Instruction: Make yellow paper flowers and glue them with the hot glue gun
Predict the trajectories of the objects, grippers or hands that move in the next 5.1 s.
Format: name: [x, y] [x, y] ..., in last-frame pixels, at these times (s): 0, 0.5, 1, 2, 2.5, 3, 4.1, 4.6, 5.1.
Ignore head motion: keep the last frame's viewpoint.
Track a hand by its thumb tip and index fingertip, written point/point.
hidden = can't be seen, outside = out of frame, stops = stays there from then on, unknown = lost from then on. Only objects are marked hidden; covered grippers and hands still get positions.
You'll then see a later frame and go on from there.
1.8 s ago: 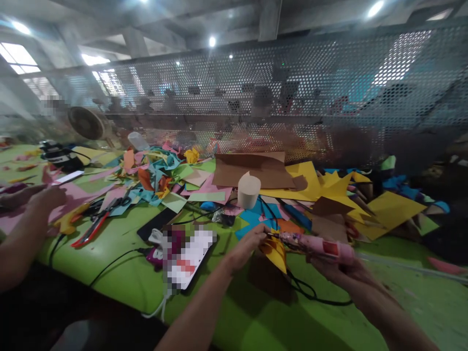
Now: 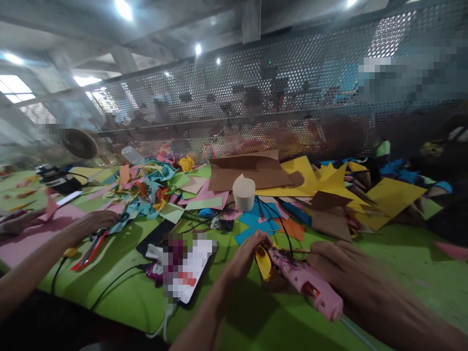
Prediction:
pink hot glue gun: [307, 283] [306, 285] [308, 285] [335, 281] [367, 282] [392, 283] [397, 292] stops
folded yellow paper flower: [263, 262] [262, 263] [263, 262] [268, 257] [266, 253] [270, 258] [273, 262] [274, 264] [274, 266]
left hand: [263, 230]/[269, 250] [263, 230]/[268, 252] [262, 232]/[270, 252] [261, 228]/[265, 245] [255, 228]/[263, 240] [258, 231]/[265, 243] [258, 229]/[265, 243] [261, 231]/[266, 245] [263, 233]/[269, 247]
right hand: [318, 274]/[310, 279] [315, 274]/[310, 282] [318, 274]/[318, 287] [336, 274]/[333, 285] unknown

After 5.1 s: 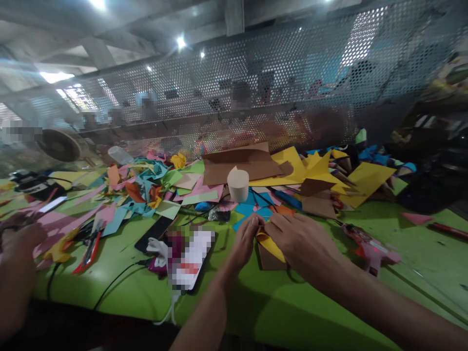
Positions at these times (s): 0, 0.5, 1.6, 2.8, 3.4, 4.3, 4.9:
folded yellow paper flower: [270, 245] [273, 245] [276, 250] [278, 251] [276, 240] [282, 226] [280, 232]
left hand: [258, 216]/[265, 230] [263, 219]/[264, 233] [265, 222]/[266, 237] [269, 224]/[270, 239] [263, 218]/[269, 230] [268, 238]/[271, 219] [267, 236]/[273, 227]
right hand: [277, 227]/[273, 234] [275, 227]/[271, 232] [276, 228]/[274, 237] [276, 229]/[277, 239] [279, 226]/[274, 226] [283, 227]/[274, 216] [283, 223]/[273, 222]

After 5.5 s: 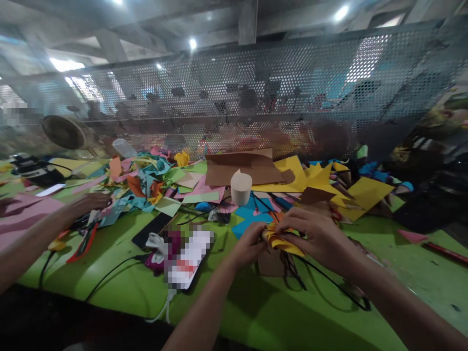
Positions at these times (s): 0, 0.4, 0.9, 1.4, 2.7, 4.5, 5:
folded yellow paper flower: [282, 241] [282, 241] [283, 245] [283, 245] [289, 255] [289, 252] [287, 248]
left hand: [269, 242]/[275, 235] [269, 244]/[274, 239] [272, 244]/[276, 239] [274, 243]/[274, 241] [270, 251]/[276, 248] [270, 249]/[275, 248] [268, 249]/[276, 243]
right hand: [281, 232]/[277, 234] [278, 231]/[278, 233] [278, 233]/[273, 233] [279, 230]/[272, 229] [281, 240]/[279, 243] [280, 241]/[276, 242] [339, 241]/[334, 235]

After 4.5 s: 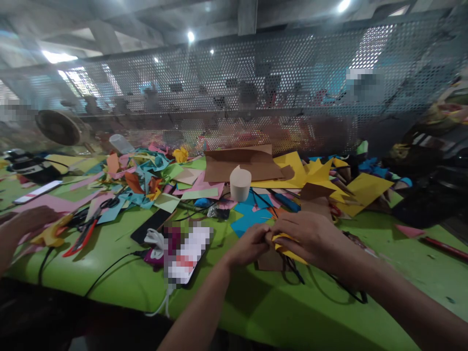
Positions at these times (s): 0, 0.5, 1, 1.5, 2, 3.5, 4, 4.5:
pink hot glue gun: [363, 249] [363, 249] [363, 249] [367, 261] hidden hidden [321, 272] [322, 285]
folded yellow paper flower: [287, 248] [286, 243] [284, 240] [283, 239] [282, 239] [287, 260] [289, 262] [288, 270]
left hand: [269, 245]/[273, 244] [267, 244]/[275, 239] [271, 241]/[275, 235] [273, 241]/[275, 232] [275, 243]/[275, 236] [270, 261]/[283, 250] [269, 258]/[281, 250] [274, 268]/[281, 260]
right hand: [279, 236]/[275, 238] [338, 236]/[333, 230] [370, 266]/[380, 280] [357, 262]/[369, 284] unknown

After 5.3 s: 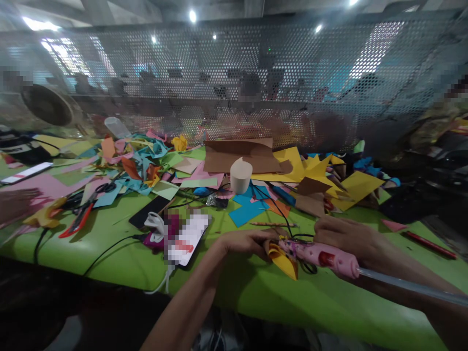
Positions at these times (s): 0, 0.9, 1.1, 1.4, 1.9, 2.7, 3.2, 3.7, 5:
pink hot glue gun: [325, 257] [324, 255] [324, 253] [326, 251] [314, 248] [322, 248] [363, 231] hidden [367, 248]
folded yellow paper flower: [282, 260] [283, 261] [283, 260] [284, 259] [286, 261] [284, 258] [284, 245] [283, 232] [285, 244]
left hand: [269, 263]/[286, 249] [271, 266]/[283, 256] [271, 265]/[285, 254] [271, 263]/[285, 253] [271, 264]/[281, 256] [270, 261]/[286, 247] [272, 249]/[283, 237] [271, 237]/[276, 230] [270, 241]/[272, 240]
right hand: [325, 261]/[328, 265] [330, 263]/[336, 264] [328, 262]/[335, 265] [324, 255]/[335, 259] [319, 255]/[332, 257] [324, 254]/[338, 258] [344, 236]/[330, 229] unknown

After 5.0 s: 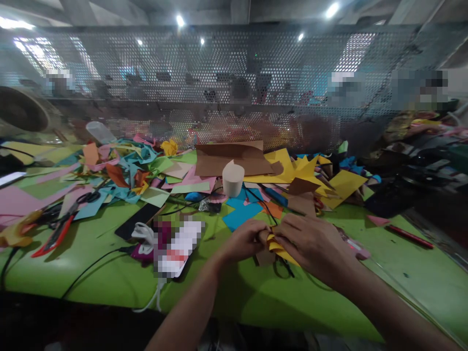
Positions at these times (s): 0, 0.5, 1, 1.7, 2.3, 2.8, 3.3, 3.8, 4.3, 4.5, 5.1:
folded yellow paper flower: [279, 247] [276, 246] [277, 248] [275, 249] [278, 239] [270, 214] [265, 212] [282, 203] [284, 223] [284, 222] [286, 227]
left hand: [265, 244]/[267, 243] [266, 245]/[268, 245] [265, 246]/[272, 244] [262, 247]/[267, 245] [263, 242]/[266, 240] [262, 228]/[263, 218] [263, 226]/[262, 217] [278, 217]/[278, 207] [272, 228]/[268, 224] [272, 228]/[270, 225] [275, 236]/[271, 228]
right hand: [278, 234]/[281, 241] [275, 234]/[281, 242] [277, 235]/[271, 237] [269, 235]/[269, 239] [272, 227]/[265, 225] [277, 216]/[272, 211] [277, 206]/[269, 202] [292, 201]/[284, 195] [280, 209]/[280, 211] [281, 208]/[279, 210] [285, 213]/[281, 217]

